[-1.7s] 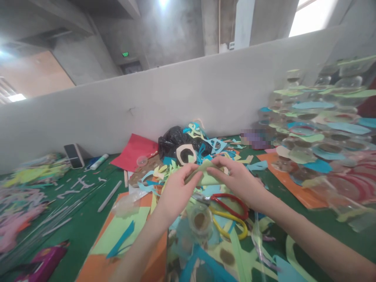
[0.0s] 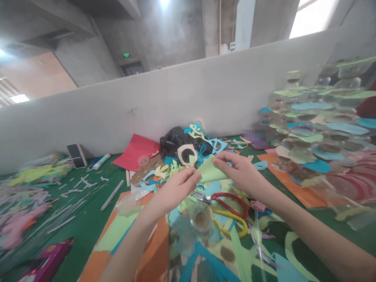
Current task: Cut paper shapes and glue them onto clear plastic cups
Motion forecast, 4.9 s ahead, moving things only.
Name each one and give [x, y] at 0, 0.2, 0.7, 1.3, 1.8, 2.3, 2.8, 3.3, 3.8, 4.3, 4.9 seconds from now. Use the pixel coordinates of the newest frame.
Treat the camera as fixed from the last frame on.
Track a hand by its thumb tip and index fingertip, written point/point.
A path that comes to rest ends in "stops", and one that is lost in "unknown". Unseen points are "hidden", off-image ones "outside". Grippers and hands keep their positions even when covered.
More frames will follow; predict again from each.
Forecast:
light green paper sheet: [209, 172] [209, 171] [207, 166] [216, 153] [220, 157] [218, 154] [208, 170] [206, 180] [204, 183] [215, 188] [220, 180]
left hand: [202, 173]/[193, 185] [203, 175]/[193, 187] [198, 176]/[193, 187] [208, 170]/[200, 172] [210, 171]/[200, 173] [210, 173]/[200, 175] [201, 167]/[198, 167] [202, 167]/[205, 168] [202, 168]/[200, 171] [211, 172]/[204, 170] [212, 173]/[209, 173]
right hand: [215, 160]/[214, 168] [215, 160]/[216, 168] [216, 157]/[216, 155] [201, 178]/[201, 186] [206, 171]/[217, 190] [220, 156]/[225, 176] [221, 154]/[227, 180] [216, 158]/[222, 180] [214, 158]/[221, 181] [232, 149]/[225, 171] [217, 186]/[222, 201]

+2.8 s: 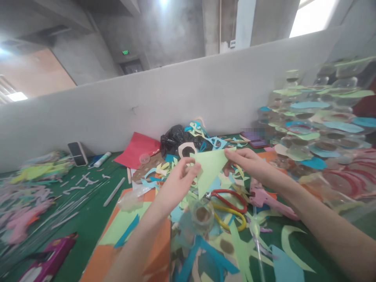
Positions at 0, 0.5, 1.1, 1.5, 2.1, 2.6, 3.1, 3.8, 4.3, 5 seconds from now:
light green paper sheet: [209, 167] [207, 175] [205, 179] [215, 183] [220, 176] [217, 177] [209, 191] [207, 199] [206, 190] [213, 176]
left hand: [202, 163]/[199, 164] [203, 163]/[206, 165] [203, 165]/[201, 168] [212, 167]/[205, 166] [213, 169]/[210, 169] [211, 181]/[207, 178] [226, 182]/[220, 176] [190, 152]/[194, 159] [210, 171]/[207, 173] [215, 178]/[214, 173]
right hand: [222, 151]/[227, 176] [217, 155]/[222, 176] [215, 155]/[221, 177] [232, 146]/[225, 167] [218, 181]/[222, 196] [224, 176]/[234, 190] [215, 188]/[218, 198] [215, 194]/[233, 207] [220, 187]/[214, 182] [222, 185]/[218, 189]

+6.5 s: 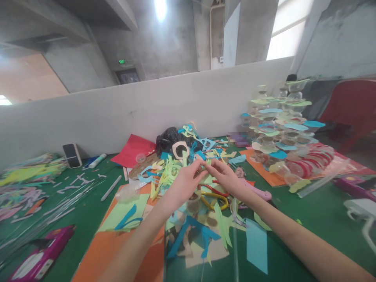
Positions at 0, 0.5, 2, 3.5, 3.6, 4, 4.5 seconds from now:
light green paper sheet: [203, 167] [205, 169] [190, 147] [165, 137] [164, 136] [171, 137] [170, 138]
scissors with red and yellow handles: [210, 194] [210, 194] [210, 194] [204, 168] [205, 167] [205, 169] [205, 170]
left hand: [208, 171]/[209, 171] [206, 175]/[202, 181] [187, 156]/[184, 156] [171, 145]/[167, 147] [171, 146]/[168, 147] [176, 148]/[176, 147] [177, 147]/[176, 147]
right hand: [206, 165]/[212, 173] [210, 161]/[215, 168] [218, 156]/[215, 166] [207, 173]/[211, 170] [208, 171]/[213, 170] [199, 180]/[209, 179] [206, 173]/[206, 186]

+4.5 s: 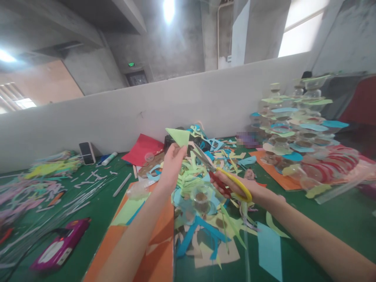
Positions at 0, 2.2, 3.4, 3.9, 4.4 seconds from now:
light green paper sheet: [180, 137] [191, 146] [197, 150] [199, 152] [203, 152]
left hand: [186, 147]/[186, 146] [191, 154]/[191, 158] [200, 158]/[198, 165] [202, 160]/[199, 169] [202, 160]/[199, 171]

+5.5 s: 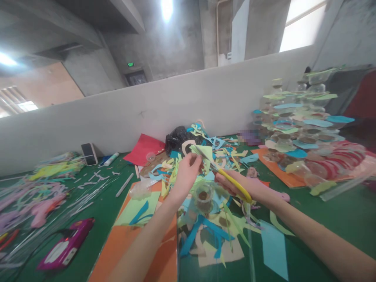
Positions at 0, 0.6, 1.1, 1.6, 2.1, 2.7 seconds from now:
light green paper sheet: [204, 153] [205, 154] [204, 154] [187, 149] [194, 151] [201, 153]
scissors with red and yellow handles: [218, 169] [217, 169] [215, 170] [221, 165] [235, 154] [227, 162]
left hand: [204, 156]/[202, 162] [202, 153]/[199, 162] [200, 154]/[198, 164] [193, 150]/[190, 162] [206, 161]/[205, 157] [198, 154]/[199, 153]
right hand: [211, 176]/[226, 185] [210, 177]/[225, 187] [210, 178]/[219, 185] [213, 168]/[226, 183] [226, 155]/[235, 169] [220, 167]/[233, 177]

